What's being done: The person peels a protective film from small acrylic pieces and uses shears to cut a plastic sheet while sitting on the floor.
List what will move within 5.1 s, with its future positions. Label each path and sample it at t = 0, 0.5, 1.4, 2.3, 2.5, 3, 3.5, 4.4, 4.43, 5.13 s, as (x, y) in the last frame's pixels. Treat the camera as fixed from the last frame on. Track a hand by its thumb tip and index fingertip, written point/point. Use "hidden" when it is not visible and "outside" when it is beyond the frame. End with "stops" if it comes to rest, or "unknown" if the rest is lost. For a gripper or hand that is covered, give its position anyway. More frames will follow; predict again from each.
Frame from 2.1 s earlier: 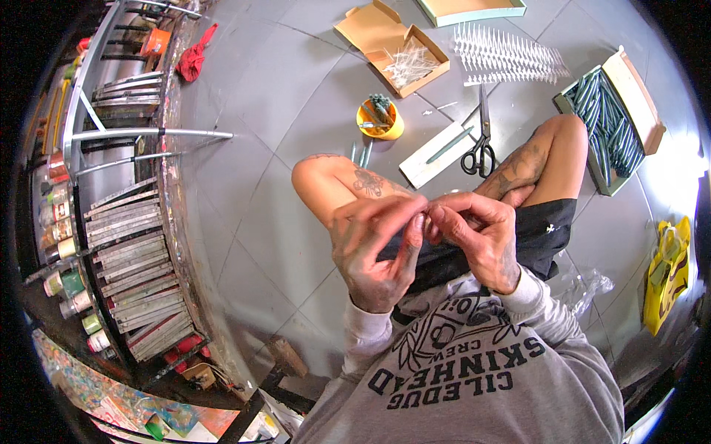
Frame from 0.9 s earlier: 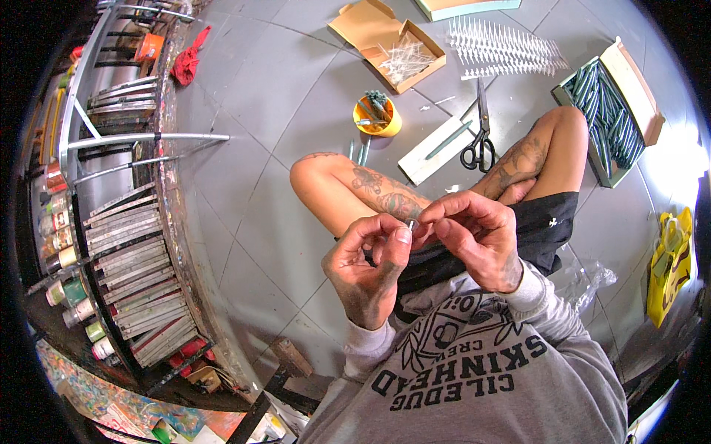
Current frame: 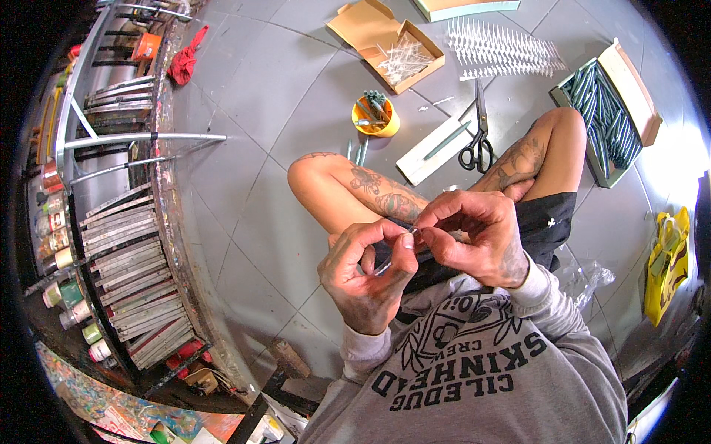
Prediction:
small clear acrylic stick: (411, 232) (423, 241) (408, 242) (418, 250) (413, 246) (418, 248) (424, 249) (414, 247) (416, 247) (407, 246)
left hand: (410, 240)/(395, 236) (427, 251)/(409, 239) (407, 252)/(391, 241) (418, 257)/(403, 244) (410, 254)/(394, 239) (427, 258)/(401, 244) (436, 275)/(405, 245) (412, 254)/(396, 239) (416, 256)/(398, 239) (400, 252)/(390, 238)
right hand: (432, 237)/(426, 229) (437, 237)/(435, 232) (427, 246)/(424, 235) (433, 248)/(429, 243) (430, 256)/(427, 247) (433, 250)/(435, 241) (430, 246)/(436, 244) (427, 249)/(432, 240) (428, 249)/(433, 241) (427, 257)/(422, 250)

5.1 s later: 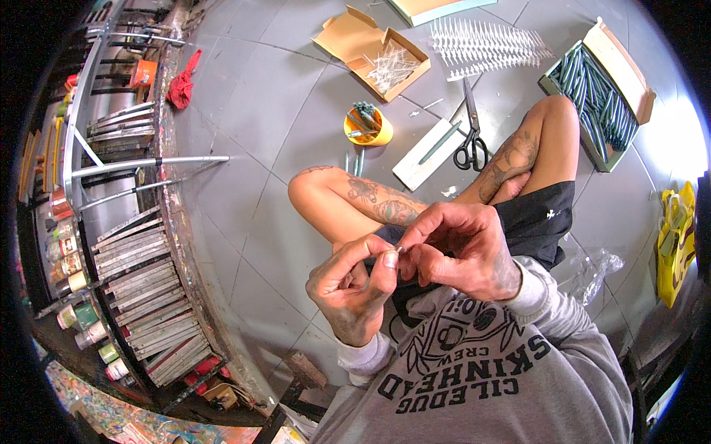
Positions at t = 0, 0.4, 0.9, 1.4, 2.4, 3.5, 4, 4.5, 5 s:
small clear acrylic stick: (397, 250) (399, 249) (397, 242) (396, 245) (392, 242) stops
right hand: (415, 259)/(410, 252) (415, 254)/(414, 249) (414, 240)/(402, 241) (411, 245)/(393, 242) (409, 240)/(389, 236) (404, 244)/(392, 243) (405, 249)/(398, 239) (402, 244)/(390, 233) (401, 241)/(396, 229)

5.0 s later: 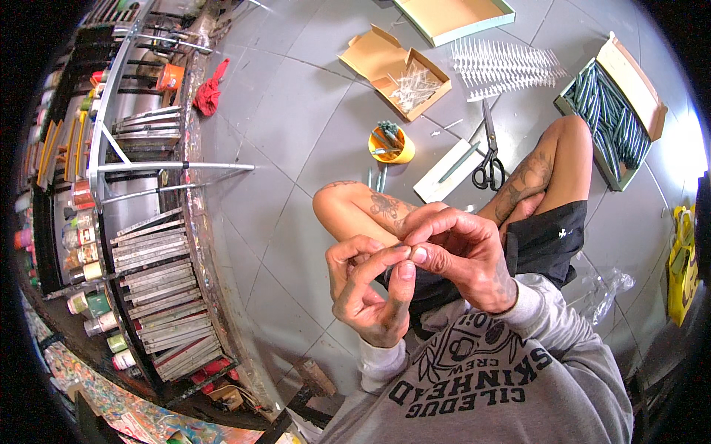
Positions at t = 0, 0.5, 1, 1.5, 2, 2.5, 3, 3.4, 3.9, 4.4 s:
small clear acrylic stick: (408, 250) (393, 253) (412, 252) (414, 253) (420, 251) (426, 247) (405, 244) (399, 242) (397, 243) (394, 246)
left hand: (408, 262)/(399, 251) (402, 258)/(388, 242) (415, 258)/(400, 250) (418, 261)/(399, 252) (424, 260)/(411, 251) (427, 258)/(413, 247) (423, 256)/(423, 247) (431, 256)/(421, 245) (420, 254)/(416, 246) (411, 254)/(409, 246)
right hand: (418, 253)/(414, 242) (419, 253)/(417, 238) (428, 248)/(423, 234) (431, 254)/(427, 239) (432, 253)/(427, 236) (435, 248)/(430, 232) (440, 242)/(435, 231) (447, 239)/(428, 228) (441, 240)/(420, 232) (435, 242)/(415, 233)

